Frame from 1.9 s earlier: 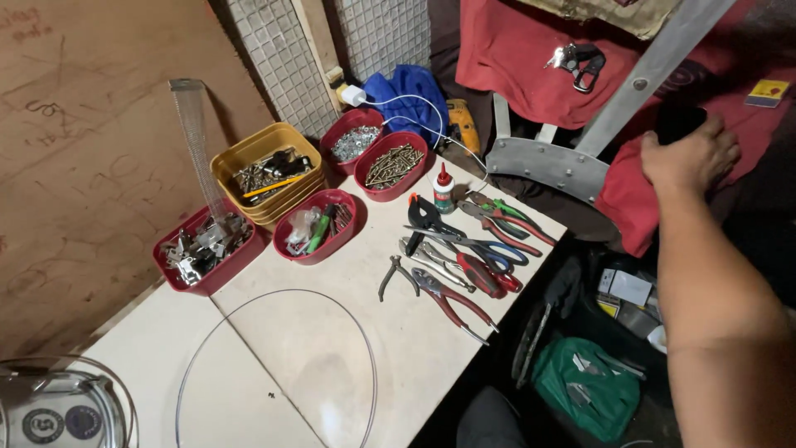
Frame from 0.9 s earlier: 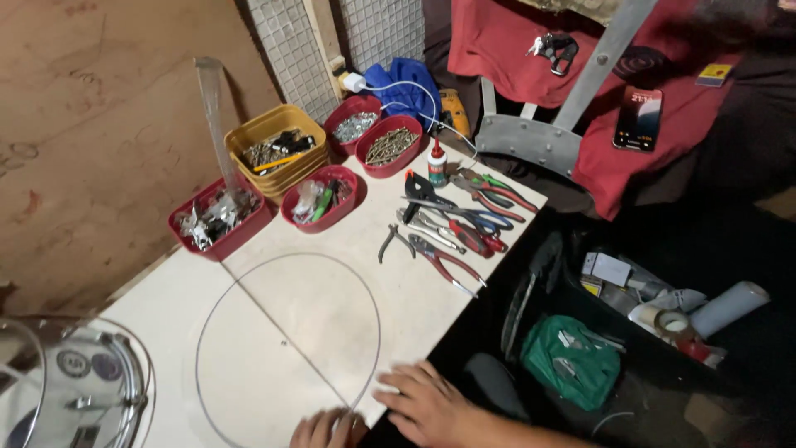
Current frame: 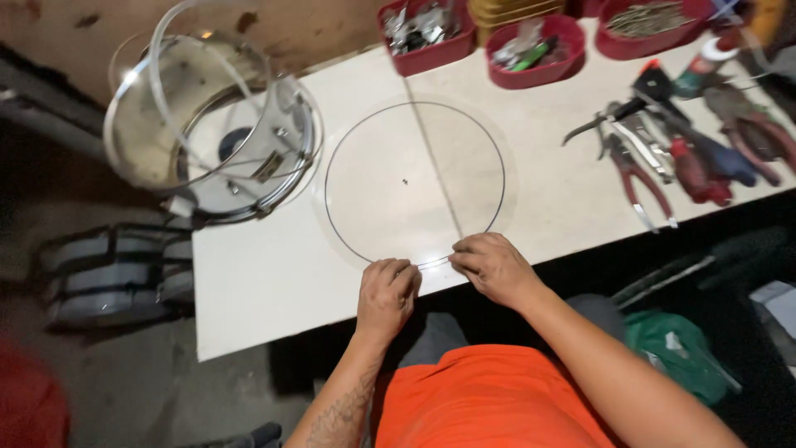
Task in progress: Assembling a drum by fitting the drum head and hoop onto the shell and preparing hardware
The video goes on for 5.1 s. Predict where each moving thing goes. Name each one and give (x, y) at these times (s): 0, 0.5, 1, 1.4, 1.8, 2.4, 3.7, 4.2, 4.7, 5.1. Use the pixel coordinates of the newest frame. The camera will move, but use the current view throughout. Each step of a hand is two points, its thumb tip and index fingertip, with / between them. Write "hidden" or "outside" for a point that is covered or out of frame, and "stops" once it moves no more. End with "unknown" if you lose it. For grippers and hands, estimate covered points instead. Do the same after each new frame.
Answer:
left hand: (417, 273)/(417, 270) (412, 279)/(409, 276) (411, 269)/(400, 275) (409, 264)/(397, 269) (409, 263)/(396, 266) (388, 276)/(390, 277) (394, 262)/(397, 265) (405, 264)/(398, 266) (401, 259)/(398, 258) (391, 268)/(396, 268)
right hand: (456, 266)/(452, 261) (438, 273)/(438, 267) (428, 268)/(433, 265) (423, 264)/(432, 262) (423, 263)/(434, 261) (432, 272)/(434, 266) (426, 266)/(428, 257) (423, 262)/(427, 259) (420, 255)/(431, 255) (427, 268)/(426, 262)

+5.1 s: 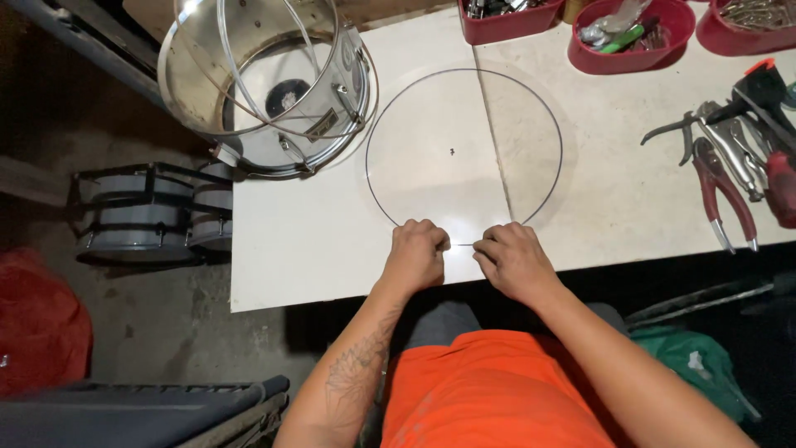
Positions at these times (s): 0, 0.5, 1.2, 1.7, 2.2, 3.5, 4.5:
left hand: (439, 250)/(444, 250) (456, 245)/(446, 245) (444, 258)/(443, 256) (463, 247)/(452, 248) (445, 250)/(451, 252) (441, 252)/(440, 252) (447, 247)/(448, 246)

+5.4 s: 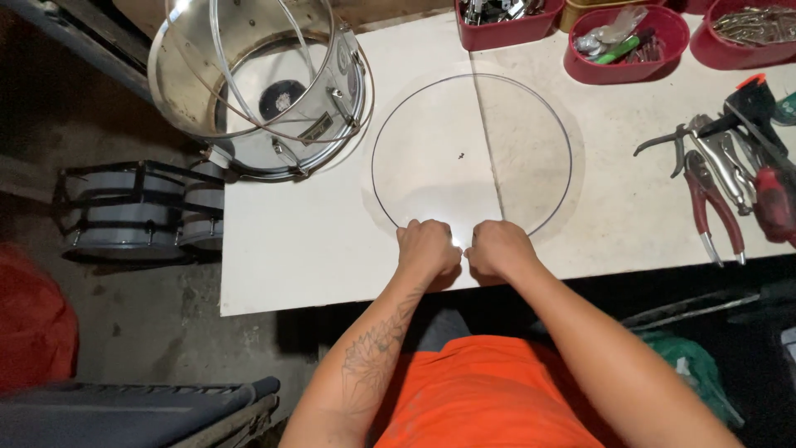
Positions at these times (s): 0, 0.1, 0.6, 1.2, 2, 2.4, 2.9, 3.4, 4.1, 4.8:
clear round drum head with dark ring: (470, 159) (469, 159) (459, 160) (454, 157) (452, 158) (451, 155) (464, 158) (460, 156) (453, 161) (451, 160)
left hand: (454, 251)/(447, 247) (453, 251)/(449, 247) (447, 258)/(440, 257) (445, 251)/(443, 244) (449, 251)/(442, 254) (444, 244)/(437, 242) (445, 257)/(441, 253) (447, 248)/(438, 247) (435, 261)/(434, 259) (442, 249)/(437, 247)
right hand: (470, 251)/(479, 249) (470, 251)/(477, 248) (468, 261)/(471, 255) (464, 245)/(476, 247) (467, 250)/(473, 248) (468, 244)/(477, 244) (461, 262)/(460, 255) (462, 250)/(472, 250) (462, 263)/(463, 255) (458, 251)/(468, 250)

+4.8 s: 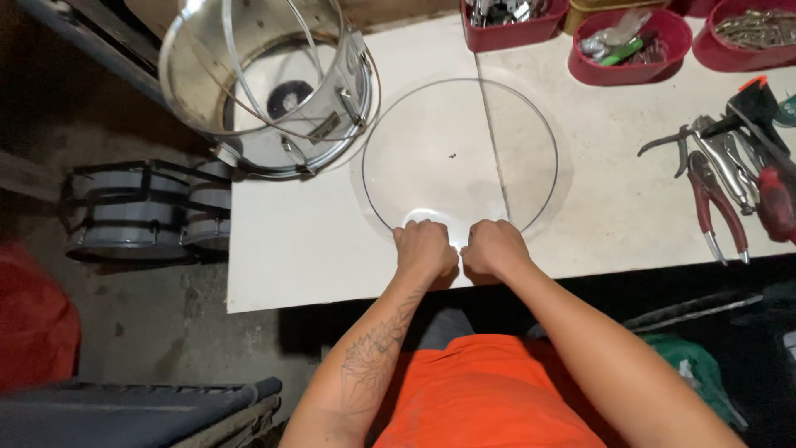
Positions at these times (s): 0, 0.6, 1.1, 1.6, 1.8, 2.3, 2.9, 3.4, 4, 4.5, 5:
right hand: (465, 251)/(475, 250) (469, 264)/(472, 257) (463, 250)/(474, 253) (467, 265)/(466, 256) (470, 260)/(471, 256) (465, 247)/(479, 250) (471, 266)/(471, 257) (467, 248)/(477, 252) (474, 270)/(474, 261) (471, 257)/(477, 256) (466, 261)/(468, 256)

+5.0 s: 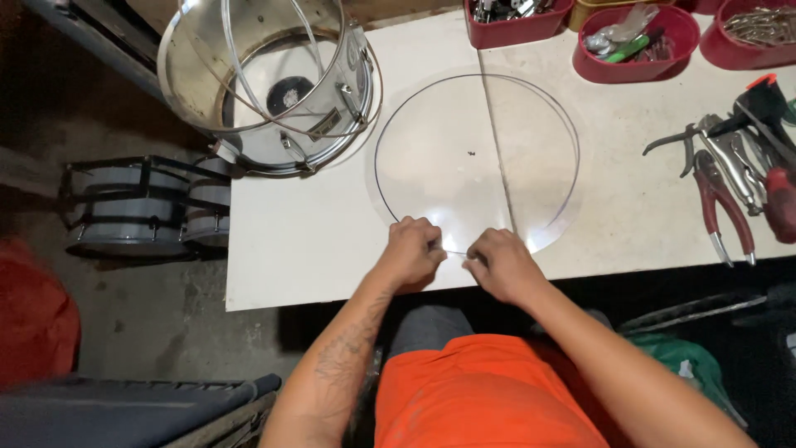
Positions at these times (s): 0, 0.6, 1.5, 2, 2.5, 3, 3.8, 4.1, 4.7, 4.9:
left hand: (443, 255)/(436, 252) (453, 254)/(445, 256) (453, 261)/(450, 256) (456, 251)/(449, 251) (441, 254)/(435, 251) (465, 259)/(454, 258) (457, 255)/(451, 249) (457, 262)/(455, 258) (464, 252)/(455, 252) (461, 250)/(455, 250)
right hand: (469, 263)/(471, 257) (476, 259)/(484, 258) (477, 269)/(479, 256) (473, 252)/(482, 254) (475, 268)/(477, 259) (481, 263)/(483, 258) (473, 259)/(482, 260) (478, 272)/(477, 262) (478, 250)/(484, 254) (475, 247)/(484, 248)

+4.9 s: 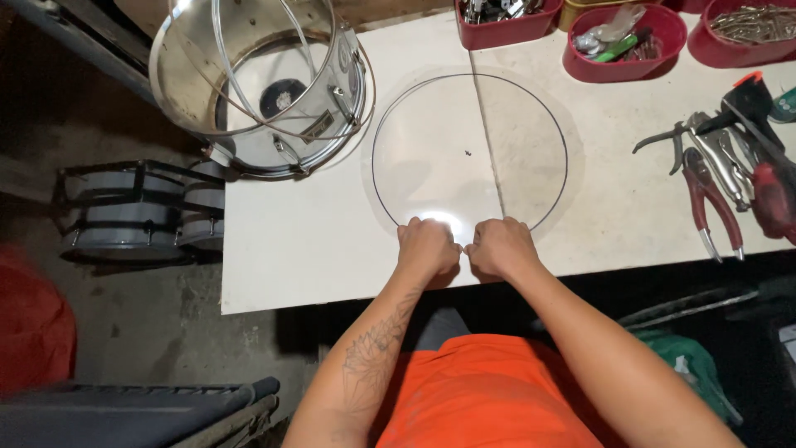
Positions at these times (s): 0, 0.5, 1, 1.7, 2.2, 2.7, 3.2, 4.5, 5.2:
left hand: (455, 249)/(449, 249) (439, 265)/(439, 261) (452, 256)/(445, 255) (445, 254)/(441, 249) (455, 261)/(448, 260) (454, 252)/(445, 250) (447, 256)/(443, 252) (449, 254)/(446, 252) (448, 261)/(439, 262)
right hand: (469, 247)/(477, 247) (471, 276)/(473, 265) (470, 262)/(479, 261) (461, 259)/(470, 260) (473, 266)/(476, 259) (468, 255)/(477, 256) (465, 260)/(470, 260) (464, 258)/(470, 255) (470, 269)/(471, 260)

